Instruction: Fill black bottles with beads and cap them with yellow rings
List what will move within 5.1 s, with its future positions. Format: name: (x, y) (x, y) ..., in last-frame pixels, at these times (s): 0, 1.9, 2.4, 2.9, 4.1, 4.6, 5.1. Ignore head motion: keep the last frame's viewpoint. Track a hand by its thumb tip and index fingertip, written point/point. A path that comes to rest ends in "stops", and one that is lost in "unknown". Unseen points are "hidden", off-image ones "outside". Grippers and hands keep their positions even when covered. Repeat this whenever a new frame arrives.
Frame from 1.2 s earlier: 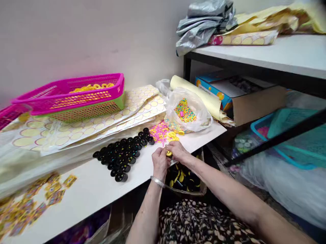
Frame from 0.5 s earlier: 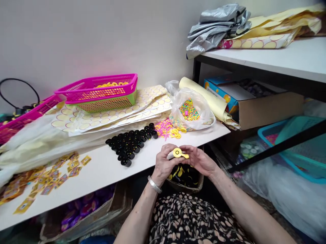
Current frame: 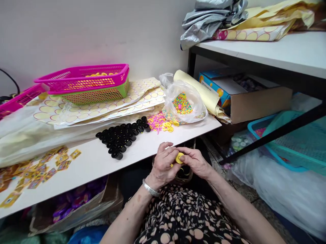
right hand: (180, 158)/(174, 149) (172, 160)/(171, 155) (181, 157)/(179, 151) (174, 131)/(172, 132) (163, 137)/(162, 140) (155, 135)/(154, 137) (152, 138)/(152, 142)

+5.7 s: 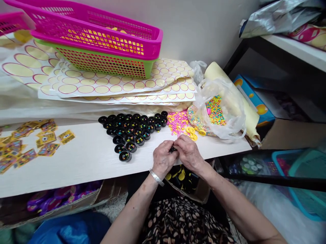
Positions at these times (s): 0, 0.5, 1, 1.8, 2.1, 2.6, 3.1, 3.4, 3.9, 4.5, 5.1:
yellow ring cap: hidden hidden hidden hidden (196, 146) (182, 145) (175, 146) (176, 145) (177, 148) stops
left hand: (174, 152)/(178, 147) (176, 151)/(179, 145) (178, 151)/(175, 141) (179, 152)/(175, 141) (180, 152)/(176, 143) (178, 151)/(177, 148) (172, 148)/(170, 139) (177, 141)/(176, 146) (178, 141)/(176, 147) (178, 139)/(174, 146) (179, 138)/(174, 146)
right hand: (176, 145)/(173, 149) (175, 146)/(172, 149) (202, 142)/(199, 140) (204, 138)/(203, 138) (194, 151)/(196, 147) (183, 150)/(182, 141) (176, 149)/(173, 138) (175, 148)/(176, 139) (178, 141)/(176, 146) stops

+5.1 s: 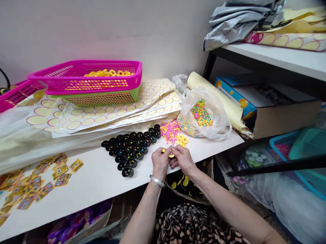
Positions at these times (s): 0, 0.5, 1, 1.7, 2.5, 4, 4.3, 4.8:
black bottle: (172, 158) (176, 167) (195, 185) (197, 193) hidden hidden hidden hidden
yellow ring cap: (171, 155) (177, 163) (195, 183) (198, 191) (196, 167) hidden hidden hidden
black bottle: (127, 172) (127, 172) (127, 172) (127, 172) (127, 172) (167, 154) stops
left hand: (172, 146)/(169, 154) (183, 168)/(179, 159) (202, 195)/(200, 183) (201, 202)/(201, 191) (128, 176)/(115, 177) (172, 158)/(169, 153) stops
right hand: (171, 147)/(172, 153) (180, 158)/(178, 162) (199, 189)/(187, 173) (200, 203)/(185, 187) (194, 170)/(195, 163) (176, 151)/(177, 154) (181, 153)/(180, 156) (173, 151)/(172, 153)

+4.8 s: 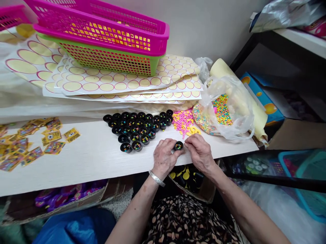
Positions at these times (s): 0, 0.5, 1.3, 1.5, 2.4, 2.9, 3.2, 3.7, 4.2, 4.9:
yellow ring cap: hidden hidden hidden hidden (201, 131) (182, 161) (184, 152) (181, 146) stops
left hand: (183, 150)/(179, 145) (179, 151)/(179, 146) (182, 152)/(177, 142) (182, 152)/(178, 145) (180, 155)/(178, 142) (183, 157)/(183, 158) (180, 149)/(181, 152) (181, 142)/(181, 144) (180, 141)/(181, 143) (182, 139)/(180, 144)
right hand: (187, 144)/(184, 146) (181, 145)/(178, 148) (199, 142)/(197, 140) (191, 142)/(194, 138) (204, 130)/(205, 128) (184, 166)/(180, 161) (183, 157)/(180, 151) (180, 150)/(179, 149) (182, 141)/(178, 145) (186, 141)/(181, 145)

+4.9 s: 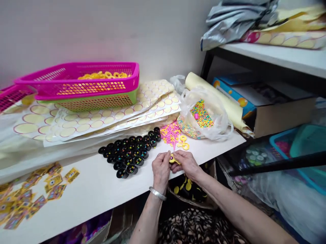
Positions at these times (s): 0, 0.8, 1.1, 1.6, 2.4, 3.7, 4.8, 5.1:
black bottle: (172, 163) (210, 185) (234, 197) (235, 200) (220, 198) hidden hidden hidden
yellow ring cap: (172, 159) (210, 180) (232, 194) (233, 196) (219, 194) hidden hidden hidden
black bottle: (131, 169) (131, 169) (131, 169) (131, 169) (131, 169) (131, 171) (167, 157) (168, 158)
left hand: (170, 151)/(172, 156) (212, 186)/(211, 174) (234, 201)/(234, 189) (241, 204)/(238, 194) (232, 205)/(223, 195) (137, 172)/(130, 169) (173, 161)/(167, 153) (172, 161)/(169, 155)
right hand: (173, 152)/(171, 157) (218, 199)/(204, 172) (238, 214)/(218, 182) (234, 208)/(218, 182) (216, 201)/(205, 187) (198, 174)/(197, 169) (183, 142)/(181, 143) (181, 141)/(181, 143)

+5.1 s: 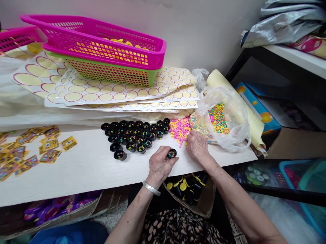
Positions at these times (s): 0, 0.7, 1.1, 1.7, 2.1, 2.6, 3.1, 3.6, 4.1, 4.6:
black bottle: (172, 154) (169, 156) (173, 153) (173, 154) (173, 154) (172, 157) (175, 157) (176, 159) (176, 155) (186, 174)
yellow ring cap: hidden hidden (191, 146) (194, 153) (195, 154) (175, 154) (176, 153) (176, 156) (176, 153) (187, 170)
left hand: (176, 159)/(174, 152) (173, 157)/(174, 156) (176, 158)/(175, 153) (178, 158)/(175, 154) (179, 161)/(175, 153) (175, 160)/(175, 160) (177, 149)/(174, 152) (178, 148)/(175, 154) (173, 146)/(166, 143) (196, 175)/(194, 164)
right hand: (189, 140)/(188, 142) (172, 154)/(172, 157) (189, 148)/(187, 145) (199, 151)/(196, 155) (192, 157)/(194, 155) (174, 158)/(171, 154) (173, 157)/(171, 154) (177, 147)/(173, 152) (179, 146)/(176, 150) (199, 160)/(193, 163)

